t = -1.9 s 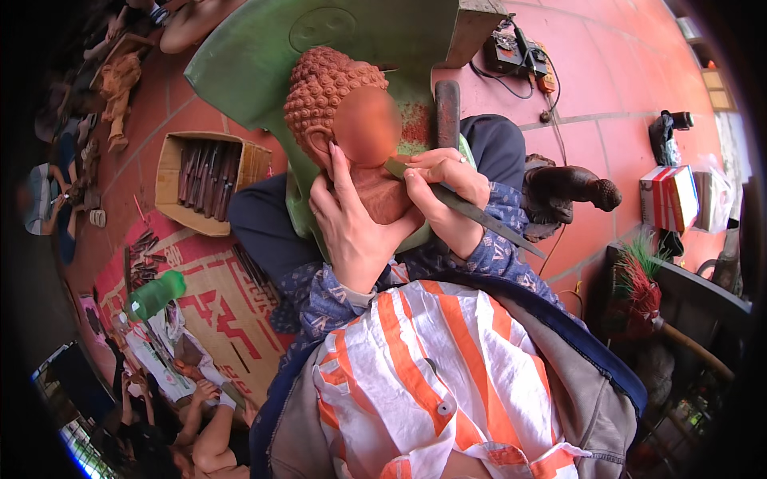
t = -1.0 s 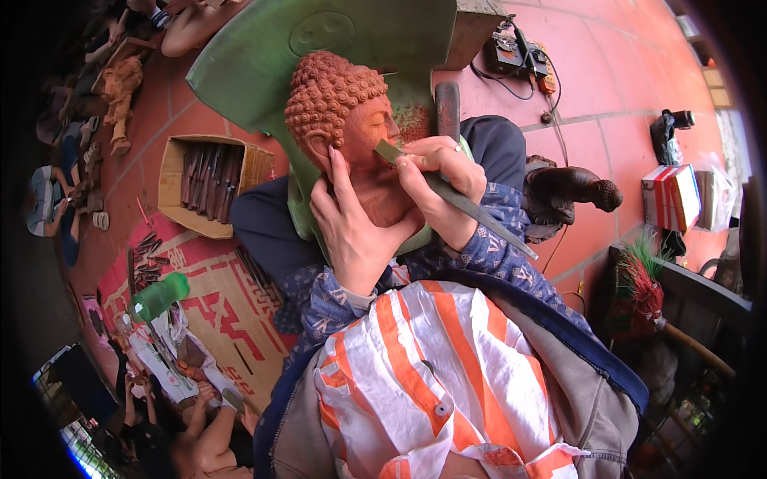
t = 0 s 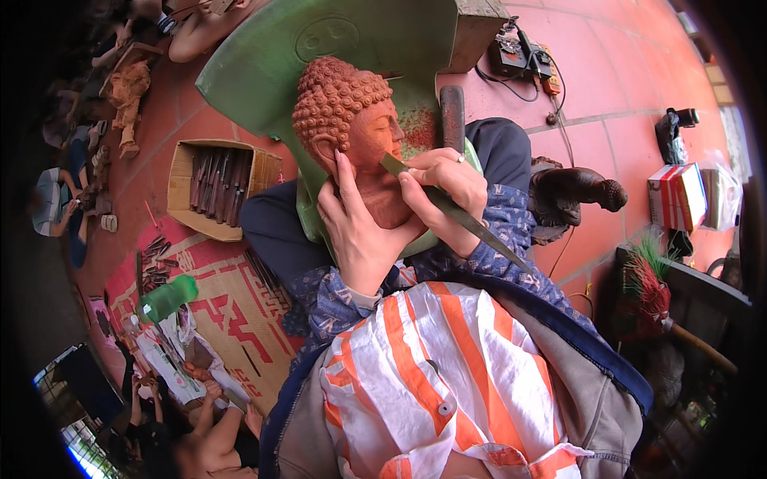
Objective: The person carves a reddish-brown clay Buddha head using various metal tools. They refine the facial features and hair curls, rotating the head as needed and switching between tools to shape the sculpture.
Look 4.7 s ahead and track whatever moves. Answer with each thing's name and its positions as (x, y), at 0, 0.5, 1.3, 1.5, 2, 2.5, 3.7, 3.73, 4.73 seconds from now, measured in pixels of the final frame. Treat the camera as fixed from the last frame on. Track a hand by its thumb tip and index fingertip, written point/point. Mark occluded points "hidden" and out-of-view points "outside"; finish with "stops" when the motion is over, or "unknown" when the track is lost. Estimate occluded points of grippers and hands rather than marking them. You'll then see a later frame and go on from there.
reddish-brown Buddha head sculpture: (358, 137) (342, 152) (328, 158) (329, 157) (334, 155) (369, 147) (338, 134) (338, 133) (340, 125)
long flat metal carving blade: (458, 214) (486, 192) (451, 208) (449, 209) (446, 215) (486, 201) (439, 168) (443, 164) (427, 176)
left hand: (421, 212)/(336, 152) (375, 239)/(301, 163) (348, 242)/(289, 170) (358, 243)/(280, 167) (358, 229)/(293, 167) (411, 211)/(334, 164) (300, 94)/(254, 62) (300, 90)/(254, 63) (308, 83)/(250, 76)
right hand: (404, 180)/(417, 182) (438, 170)/(436, 175) (416, 171)/(394, 180) (414, 173)/(394, 182) (409, 181)/(390, 186) (453, 160)/(438, 160) (422, 124)/(414, 119) (425, 124)/(417, 119) (365, 139)/(357, 131)

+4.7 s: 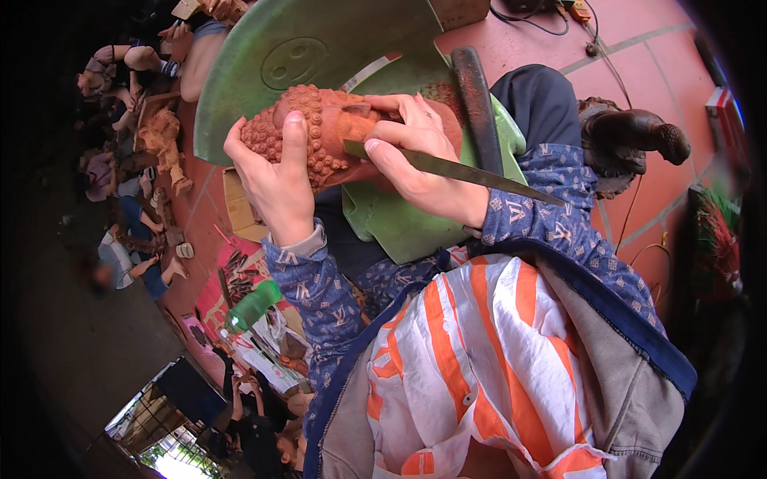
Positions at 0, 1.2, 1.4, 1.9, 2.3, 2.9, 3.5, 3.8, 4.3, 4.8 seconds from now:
long flat metal carving blade: (453, 170) (465, 178) (465, 172) (474, 162) (477, 147) (469, 166) (471, 134) (476, 111) (466, 86) (458, 84)
left hand: (296, 113)/(245, 121) (288, 121)/(246, 122) (288, 119)/(246, 122) (289, 119)/(246, 121) (291, 121)/(246, 124) (288, 122)/(245, 122) (288, 125)/(246, 125) (289, 127)/(246, 125) (286, 134)/(246, 126) (287, 136)/(246, 125)
right hand: (374, 151)/(367, 140) (384, 150)/(380, 147) (383, 149)/(379, 146) (389, 146)/(385, 143) (392, 146)/(385, 136) (387, 147)/(381, 139) (379, 145)/(380, 134) (385, 140)/(385, 129) (381, 131)/(380, 122) (377, 139)/(381, 128)

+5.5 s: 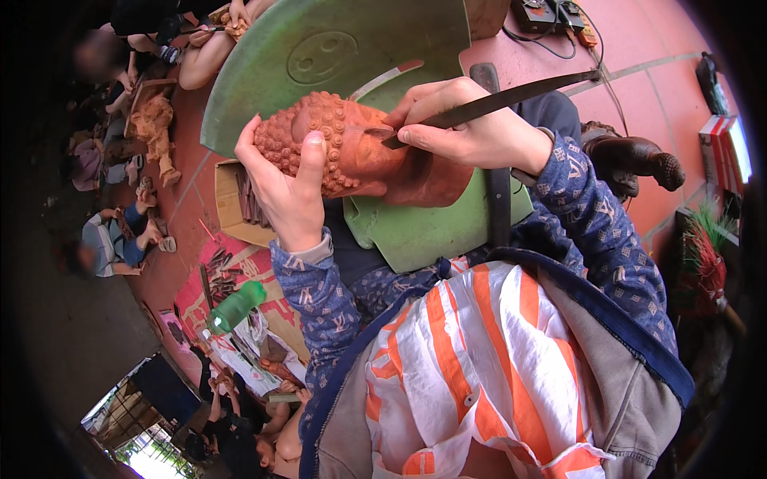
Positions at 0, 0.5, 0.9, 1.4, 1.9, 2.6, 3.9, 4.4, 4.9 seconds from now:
long flat metal carving blade: (489, 103) (482, 129) (478, 94) (470, 78) (465, 85) (459, 69) (479, 103) (479, 119) (481, 122)
right hand: (404, 145)/(404, 135) (398, 165)/(396, 147) (398, 149)/(397, 134) (397, 144)/(394, 130) (393, 153)/(391, 139) (391, 133)/(395, 121) (399, 144)/(398, 133) (400, 154)/(400, 144) (406, 147)/(403, 141)

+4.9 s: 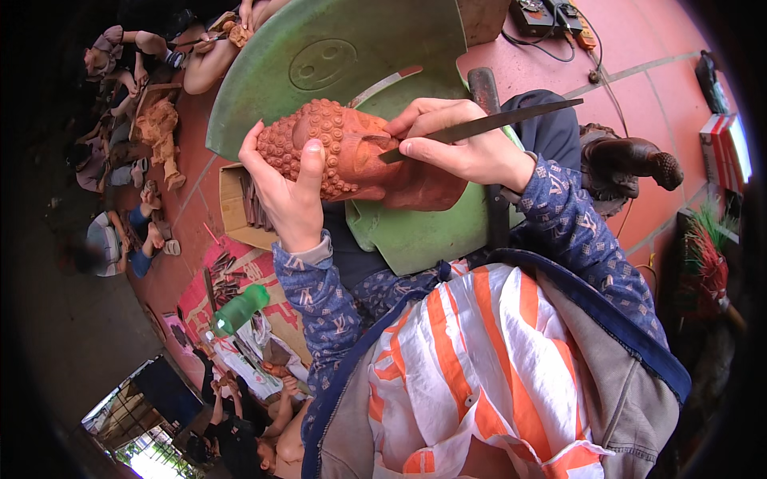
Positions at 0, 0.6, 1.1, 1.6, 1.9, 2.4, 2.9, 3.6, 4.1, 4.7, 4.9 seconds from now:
reddish-brown Buddha head sculpture: (361, 153) (361, 153) (359, 154) (344, 182) (362, 205) (408, 178) (410, 180) (410, 187) (409, 188) (410, 186) (410, 180)
long flat metal carving blade: (479, 126) (473, 148) (482, 130) (524, 173) (493, 169) (498, 103) (500, 106) (435, 75) (440, 84) (455, 82) (457, 66)
left hand: (306, 140)/(263, 122) (313, 139)/(262, 124) (313, 139)/(261, 125) (282, 195)/(253, 189) (323, 246)/(312, 228) (438, 250)/(372, 202) (388, 204)/(352, 165) (426, 131)/(425, 97) (431, 138)/(430, 110) (439, 129)/(428, 108) (437, 117)/(427, 96)
right hand: (407, 150)/(404, 145) (398, 167)/(396, 155) (408, 159)/(405, 151) (467, 180)/(462, 187) (432, 178)/(431, 178) (450, 93)/(430, 88) (454, 150)/(447, 150) (424, 162)/(421, 139) (423, 170)/(423, 146) (426, 162)/(424, 140) (426, 150)/(426, 133)

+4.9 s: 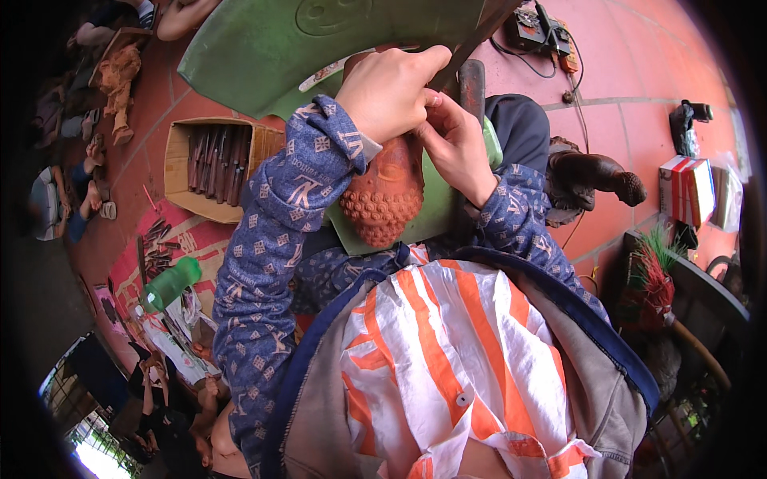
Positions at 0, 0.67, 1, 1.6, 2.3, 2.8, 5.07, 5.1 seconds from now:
long flat metal carving blade: (463, 53) (452, 80) (445, 73) (459, 83) (394, 47) (384, 66) (397, 52) (398, 46)
left hand: (430, 96)/(426, 73) (441, 100)/(438, 86) (435, 99)/(438, 90) (450, 106)/(445, 90) (411, 64)/(408, 48) (391, 82)/(390, 68) (414, 76)/(410, 65) (416, 72)/(411, 62)
right hand: (408, 127)/(410, 111) (402, 145)/(414, 137) (402, 145)/(407, 131) (408, 144)/(412, 136) (405, 126)/(415, 108) (392, 151)/(403, 136) (396, 132)/(410, 121) (397, 127)/(411, 117)

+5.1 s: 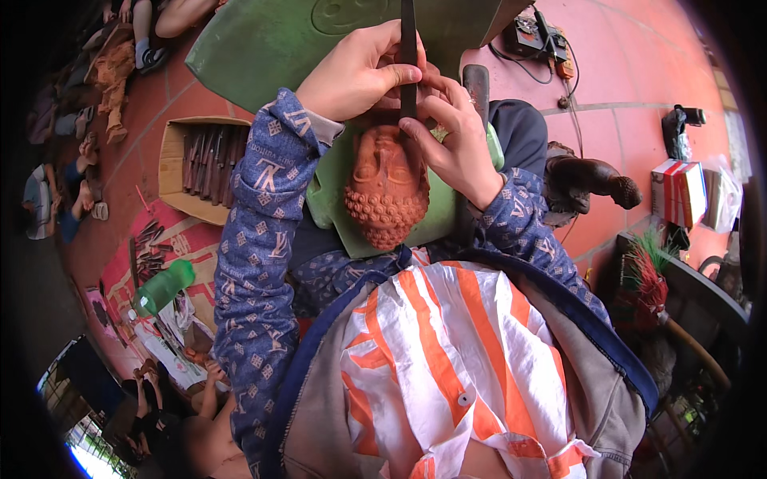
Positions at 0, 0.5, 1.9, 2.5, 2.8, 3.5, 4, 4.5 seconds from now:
left hand: (427, 75)/(422, 64) (419, 83)/(415, 71) (431, 73)/(429, 63) (419, 65)/(418, 55) (419, 67)/(417, 56) (413, 78)/(412, 64) (412, 71)/(412, 59) (408, 77)/(407, 67)
right hand: (403, 129)/(417, 119) (403, 141)/(412, 127) (405, 130)/(414, 119) (404, 127)/(415, 117) (402, 124)/(415, 113) (401, 143)/(413, 130) (400, 137)/(409, 59) (397, 135)/(404, 62)

